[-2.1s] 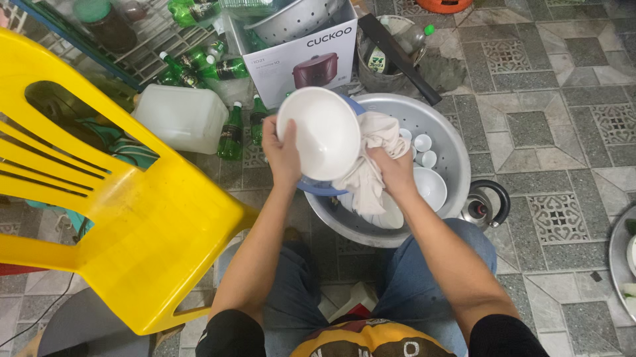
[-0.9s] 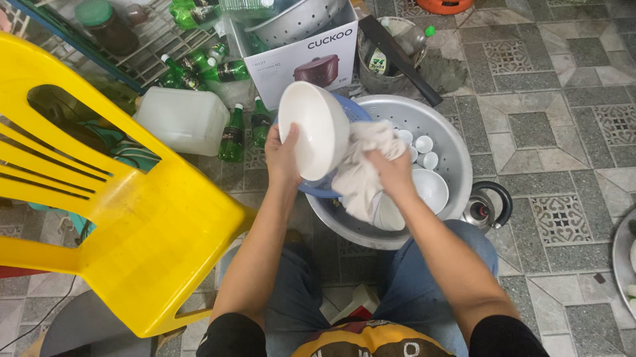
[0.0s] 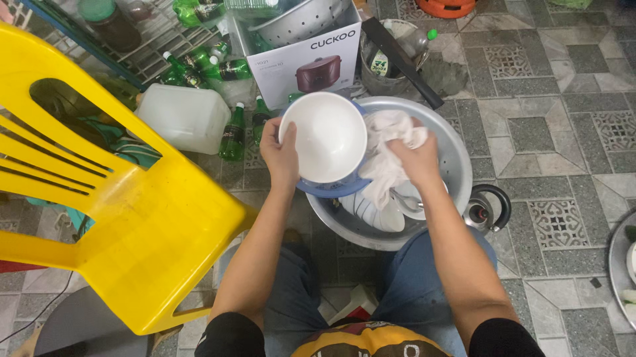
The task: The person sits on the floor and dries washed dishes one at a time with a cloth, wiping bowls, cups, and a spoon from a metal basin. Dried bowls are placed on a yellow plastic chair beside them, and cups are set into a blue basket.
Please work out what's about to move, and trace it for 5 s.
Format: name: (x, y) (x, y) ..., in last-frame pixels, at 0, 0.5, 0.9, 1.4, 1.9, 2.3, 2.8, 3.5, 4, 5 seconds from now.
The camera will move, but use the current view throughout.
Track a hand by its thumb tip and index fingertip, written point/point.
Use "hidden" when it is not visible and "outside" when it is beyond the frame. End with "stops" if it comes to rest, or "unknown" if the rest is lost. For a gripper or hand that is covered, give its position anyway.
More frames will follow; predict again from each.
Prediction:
large white bowl: (323, 137) (341, 178) (343, 164) (339, 144) (341, 181) (345, 159) (335, 140) (342, 177) (337, 147) (345, 175)
white drying cloth: (389, 154) (379, 167) (377, 157) (369, 175) (365, 176) (378, 161) (363, 172) (363, 160) (364, 172) (370, 159)
left hand: (292, 124)/(291, 123) (332, 161)/(345, 149) (327, 147)/(333, 134) (307, 133)/(304, 126) (331, 163)/(342, 150) (322, 140)/(323, 128) (304, 133)/(305, 126) (327, 160)/(336, 143) (305, 132)/(305, 125) (334, 154)/(339, 139)
right hand: (389, 142)/(391, 124) (370, 172)/(369, 151) (370, 148)/(379, 133) (365, 151)/(365, 139) (357, 169)/(359, 154) (372, 145)/(383, 132) (363, 148)/(366, 138) (358, 158)/(365, 138) (367, 149)/(369, 138) (365, 158)/(370, 138)

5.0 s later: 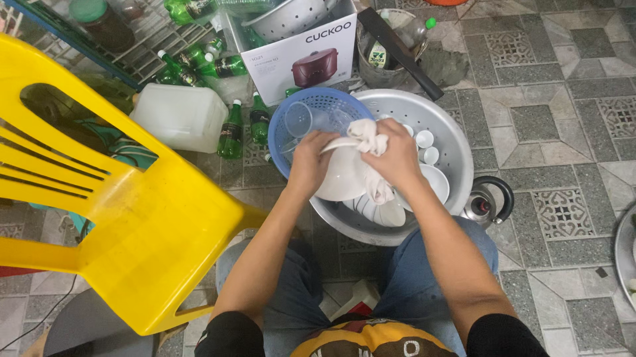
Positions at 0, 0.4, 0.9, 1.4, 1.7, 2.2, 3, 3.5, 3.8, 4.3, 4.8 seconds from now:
large white bowl: (344, 172) (342, 149) (336, 129) (349, 138) (363, 141) (344, 147) (300, 112) (314, 132) (298, 123) (245, 139) (184, 189)
white drying cloth: (369, 155) (379, 155) (371, 166) (363, 153) (390, 176) (393, 152) (337, 186) (353, 138) (339, 147) (314, 180) (321, 173)
left hand: (332, 150)/(337, 136) (316, 129)/(315, 120) (302, 129)/(312, 122) (334, 134)/(330, 122) (346, 143)/(341, 130) (324, 125)/(327, 119) (264, 117)/(284, 105) (289, 128)/(311, 126) (284, 130)/(296, 129) (240, 153)/(240, 146) (203, 193)/(202, 202)
right hand: (364, 154)/(368, 133) (373, 141)/(378, 131) (367, 143)/(369, 131) (357, 153)/(366, 135) (348, 172)/(346, 153) (385, 155)/(382, 133) (336, 178)/(332, 151) (356, 124)/(353, 113) (338, 138)/(339, 124) (314, 169)/(309, 157) (321, 159)/(315, 142)

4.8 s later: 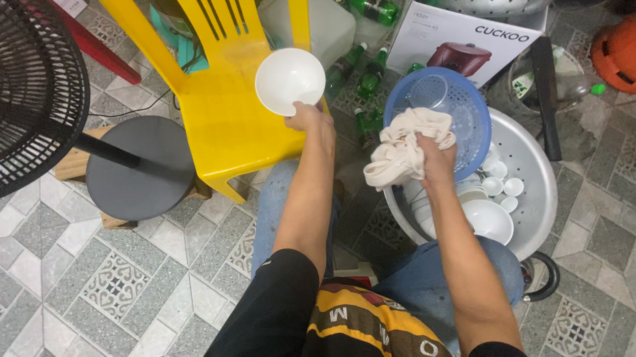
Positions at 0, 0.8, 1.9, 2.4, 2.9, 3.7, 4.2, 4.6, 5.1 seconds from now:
white drying cloth: (406, 147) (344, 125) (539, 208) (528, 216) (524, 218) (451, 172) (461, 146) (464, 146) (442, 154)
metal spoon: (463, 220) (463, 220) (463, 220) (450, 218) (448, 222) (455, 173) (461, 124) (468, 124) (484, 108)
left hand: (292, 99)/(283, 106) (288, 81)/(301, 83) (450, 206)/(462, 200) (438, 215)/(441, 215) (440, 212)/(441, 210) (426, 148)/(428, 147) (442, 128)/(443, 125) (449, 130)/(449, 129) (446, 117)/(446, 116)
right hand: (417, 135)/(422, 118) (344, 121)/(347, 101) (540, 201)/(557, 190) (531, 212)/(549, 195) (528, 212)/(544, 197) (447, 165)/(453, 151) (463, 130)/(483, 125) (481, 128)/(488, 121) (456, 138)/(465, 126)

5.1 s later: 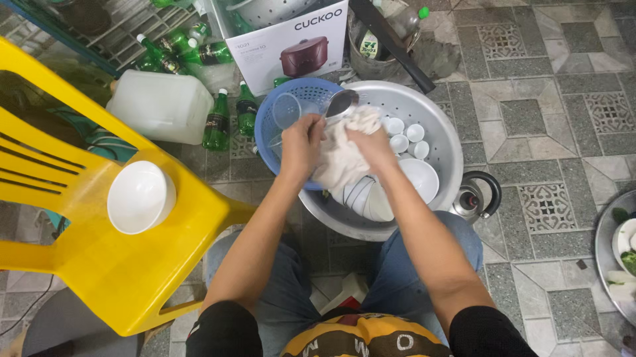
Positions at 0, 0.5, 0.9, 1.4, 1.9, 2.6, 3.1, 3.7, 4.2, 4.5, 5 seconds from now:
white drying cloth: (346, 149) (354, 159) (360, 131) (351, 146) (348, 154) (338, 174) (347, 170) (382, 123) (351, 152) (376, 134) (366, 141)
metal spoon: (336, 106) (334, 120) (333, 130) (347, 114) (332, 134) (316, 125) (325, 115) (369, 133) (337, 118) (333, 119) (348, 131)
left hand: (321, 123)/(321, 122) (327, 150)/(329, 143) (332, 133)/(328, 132) (336, 134)/(334, 132) (330, 132)/(328, 126) (300, 106)/(298, 105) (329, 126)/(334, 134) (364, 147)/(365, 164) (338, 128)/(343, 143) (326, 129)/(325, 135) (339, 141)/(339, 140)
right hand: (346, 129)/(348, 114) (344, 147)/(341, 135) (357, 120)/(362, 104) (351, 125)/(350, 113) (336, 147)/(340, 130) (327, 158)/(329, 151) (337, 156)/(342, 139) (387, 115)/(388, 106) (342, 148)/(348, 133) (369, 126)/(381, 108) (366, 120)/(368, 115)

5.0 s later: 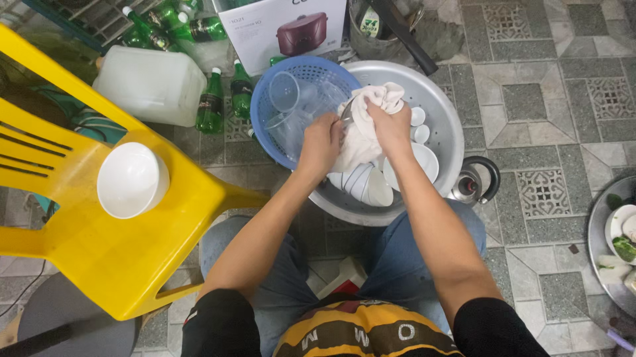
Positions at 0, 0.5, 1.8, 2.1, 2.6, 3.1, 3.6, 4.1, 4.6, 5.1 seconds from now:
white drying cloth: (366, 124) (356, 140) (349, 152) (335, 163) (345, 154) (388, 110) (360, 117) (381, 119) (362, 118) (393, 111)
metal spoon: (347, 113) (335, 142) (340, 136) (318, 109) (322, 93) (351, 104) (363, 87) (365, 97) (361, 82) (369, 114)
left hand: (338, 123)/(337, 123) (333, 108)/(325, 112) (334, 107)/(330, 106) (309, 89)/(307, 91) (340, 116)/(330, 115) (339, 124)/(347, 107) (350, 127)/(357, 124) (351, 123)/(362, 109) (347, 120)/(357, 112) (354, 138)/(364, 126)
right hand: (366, 102)/(368, 96) (346, 120)/(350, 113) (344, 127)/(343, 123) (331, 145)/(327, 141) (332, 141)/(338, 129) (385, 101)/(394, 90) (351, 123)/(358, 104) (386, 103)/(388, 88) (351, 123)/(366, 99) (390, 94)/(396, 84)

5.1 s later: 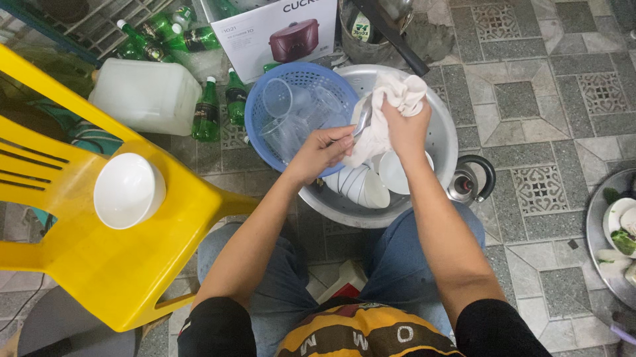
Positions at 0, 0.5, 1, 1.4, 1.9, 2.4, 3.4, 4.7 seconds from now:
white drying cloth: (387, 114) (356, 138) (393, 109) (368, 143) (360, 124) (359, 132) (341, 153) (344, 148)
metal spoon: (363, 117) (354, 94) (346, 117) (341, 113) (335, 109) (342, 124) (328, 121) (325, 155)
left hand: (349, 141)/(358, 130) (342, 130)/(350, 114) (326, 133)/(330, 113) (330, 144)/(332, 140) (321, 120)/(322, 117) (340, 126)/(337, 126) (316, 121)/(318, 110) (322, 122)/(325, 115)
right hand: (382, 97)/(389, 87) (354, 123)/(359, 110) (386, 110)/(394, 93) (351, 143)/(351, 129) (357, 109)/(365, 95) (357, 115)/(355, 104) (332, 134)/(336, 124) (339, 128)/(341, 118)

